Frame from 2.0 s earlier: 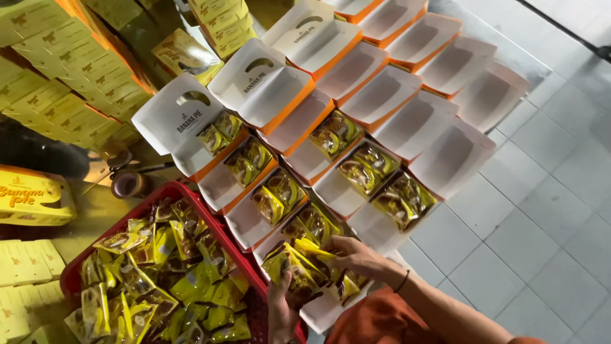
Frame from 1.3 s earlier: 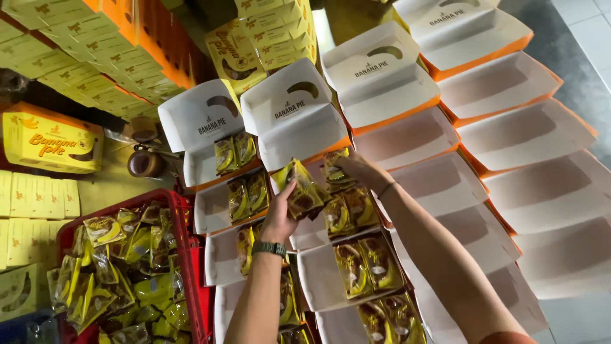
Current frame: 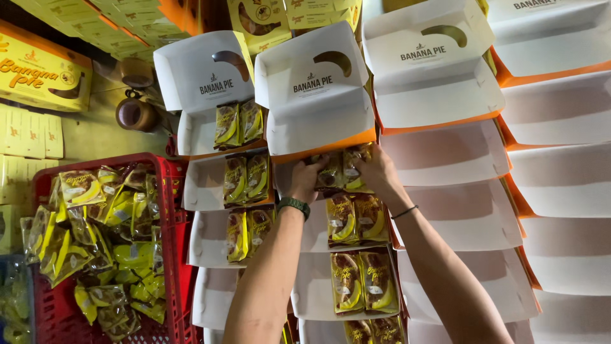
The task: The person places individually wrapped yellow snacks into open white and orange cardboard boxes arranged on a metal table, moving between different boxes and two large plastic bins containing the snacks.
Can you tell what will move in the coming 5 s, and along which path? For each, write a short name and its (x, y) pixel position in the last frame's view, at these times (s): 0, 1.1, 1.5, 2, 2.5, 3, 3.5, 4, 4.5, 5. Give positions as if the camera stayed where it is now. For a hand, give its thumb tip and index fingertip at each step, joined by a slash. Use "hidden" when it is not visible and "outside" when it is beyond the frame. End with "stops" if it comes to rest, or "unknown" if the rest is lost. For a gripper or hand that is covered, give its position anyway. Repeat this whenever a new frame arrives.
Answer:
bunch of yellow snack packets: (336, 170) (309, 219) (320, 191) (318, 185) (333, 172) (345, 163) (363, 166) (349, 167) stops
left hand: (336, 155)/(322, 162) (316, 225)/(316, 204) (296, 175)/(304, 180) (319, 174)/(312, 184) (323, 159)/(306, 154) (324, 157)/(315, 150) (333, 176)/(314, 167) (151, 302)/(145, 292) outside/(120, 337) (32, 237)/(18, 229)
right hand: (352, 166)/(361, 159) (319, 223)/(318, 191) (324, 206)/(335, 199) (347, 181)/(351, 185) (360, 185)/(361, 169) (337, 195)/(342, 165) (328, 199)/(333, 169) (212, 338)/(197, 327) (150, 303)/(143, 299) (87, 285)/(91, 278)

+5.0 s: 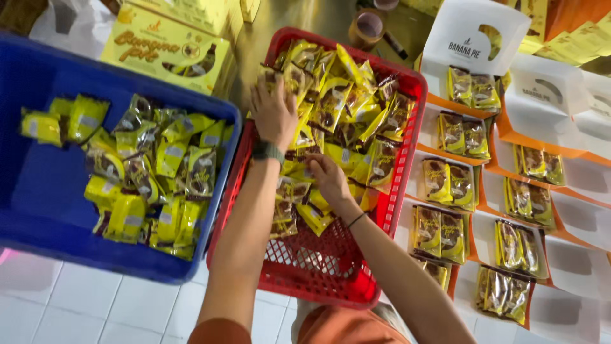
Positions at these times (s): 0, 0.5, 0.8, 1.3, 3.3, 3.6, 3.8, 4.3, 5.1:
bunch of yellow snack packets: hidden (303, 145) (292, 198) (265, 235) (536, 169) (539, 122) (527, 128) (570, 131) (562, 133)
left hand: (293, 94)/(281, 78) (313, 177)/(305, 173) (305, 199)/(294, 195) (265, 227)/(264, 221) (530, 161)/(516, 164) (539, 123)/(516, 126) (514, 129)/(490, 125) (530, 127)/(517, 136) (341, 197)/(337, 189)
right hand: (312, 168)/(307, 163) (289, 160)/(303, 161) (296, 218)/(290, 207) (288, 156)/(298, 151) (561, 137)/(565, 141) (535, 140)/(552, 127) (539, 131)/(559, 126) (558, 138)/(563, 122) (453, 257)/(446, 256)

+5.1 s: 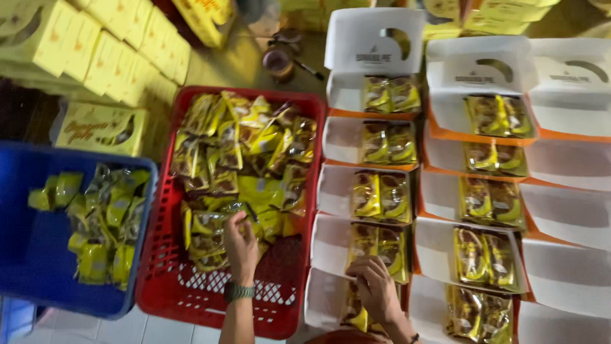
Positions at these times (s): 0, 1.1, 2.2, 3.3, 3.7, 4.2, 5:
bunch of yellow snack packets: hidden (238, 220) (230, 243) (312, 257) (314, 268) (310, 270) (341, 319)
left hand: (250, 225)/(247, 217) (241, 221)/(234, 228) (225, 246)/(240, 240) (243, 249)/(251, 246) (230, 161)/(220, 161) (249, 179)/(224, 167) (311, 277)/(326, 282)
right hand: (360, 277)/(352, 277) (298, 204)/(294, 179) (244, 253)/(247, 216) (318, 269)/(319, 247) (313, 273)/(325, 254) (303, 271)/(318, 254) (349, 343)/(344, 299)

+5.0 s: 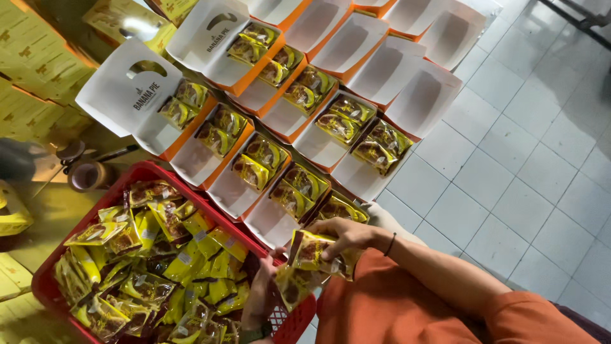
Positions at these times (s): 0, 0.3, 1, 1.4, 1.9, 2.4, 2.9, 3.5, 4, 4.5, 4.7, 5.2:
bunch of yellow snack packets: (315, 258) (342, 187) (424, 115) (413, 111) (420, 95) (421, 85) (424, 95) stops
bunch of yellow snack packets: hidden hidden hidden hidden hidden hidden hidden (197, 332) (216, 336) (222, 308) (238, 325) outside
left hand: (270, 265)/(288, 254) (311, 199)/(330, 183) (426, 107)/(419, 120) (414, 115)/(401, 132) (429, 104)/(402, 112) (416, 115)/(411, 111) (217, 327)/(203, 321) (202, 326)/(195, 332) (209, 341)/outside outside/(217, 310) (237, 328)/(238, 325) outside
right hand: (326, 262)/(303, 246) (367, 191)/(351, 178) (428, 87)/(429, 82) (439, 86)/(440, 79) (440, 95)/(440, 82) (424, 100)/(424, 92) (366, 157)/(360, 158) (245, 288)/(217, 270) (238, 271)/(221, 256) (245, 300)/(243, 286) (256, 316)/(258, 303) outside/(203, 343)

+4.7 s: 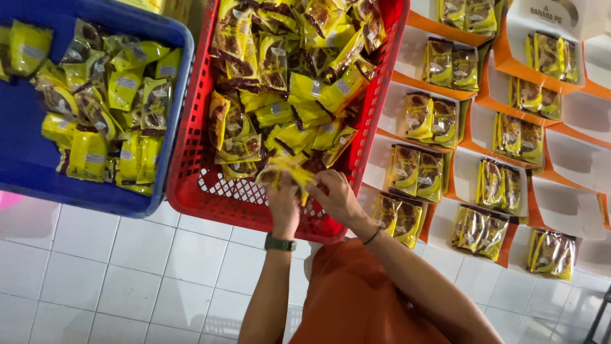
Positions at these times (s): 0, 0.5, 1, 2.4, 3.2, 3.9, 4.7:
bunch of yellow snack packets: (288, 175) (234, 212) (230, 216) (544, 232) (552, 205) (572, 209) (572, 210)
left hand: (291, 176)/(285, 173) (228, 211)/(220, 200) (218, 216)/(214, 200) (544, 239)/(530, 233) (554, 210)/(543, 215) (583, 209)/(554, 198) (306, 150)/(296, 127)
right hand: (307, 189)/(314, 185) (243, 172)/(243, 143) (248, 198)/(261, 180) (605, 238)/(583, 227) (581, 211)/(587, 210) (574, 221)/(582, 201) (456, 188)/(450, 186)

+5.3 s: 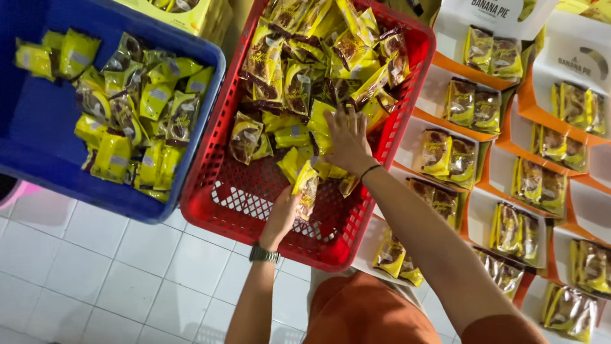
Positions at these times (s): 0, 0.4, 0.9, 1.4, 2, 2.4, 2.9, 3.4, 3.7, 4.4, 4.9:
bunch of yellow snack packets: (305, 189) (279, 177) (319, 183) (263, 212) (257, 214) (322, 205) (512, 254) outside (587, 208) outside outside
left hand: (308, 199)/(307, 190) (279, 179)/(278, 174) (321, 186)/(322, 181) (258, 209)/(260, 200) (246, 217)/(254, 204) (311, 213)/(317, 204) (510, 255)/(491, 246) outside/(606, 240) (588, 206)/(573, 211) (609, 214)/(584, 198) (464, 222)/(456, 209)
right hand: (328, 159)/(330, 118) (331, 155)/(333, 130) (316, 191)/(326, 180) (296, 172)/(290, 162) (251, 155)/(247, 142) (341, 204)/(347, 190) (537, 262)/(532, 245) outside (595, 223)/outside (602, 219)/outside (607, 218)/outside

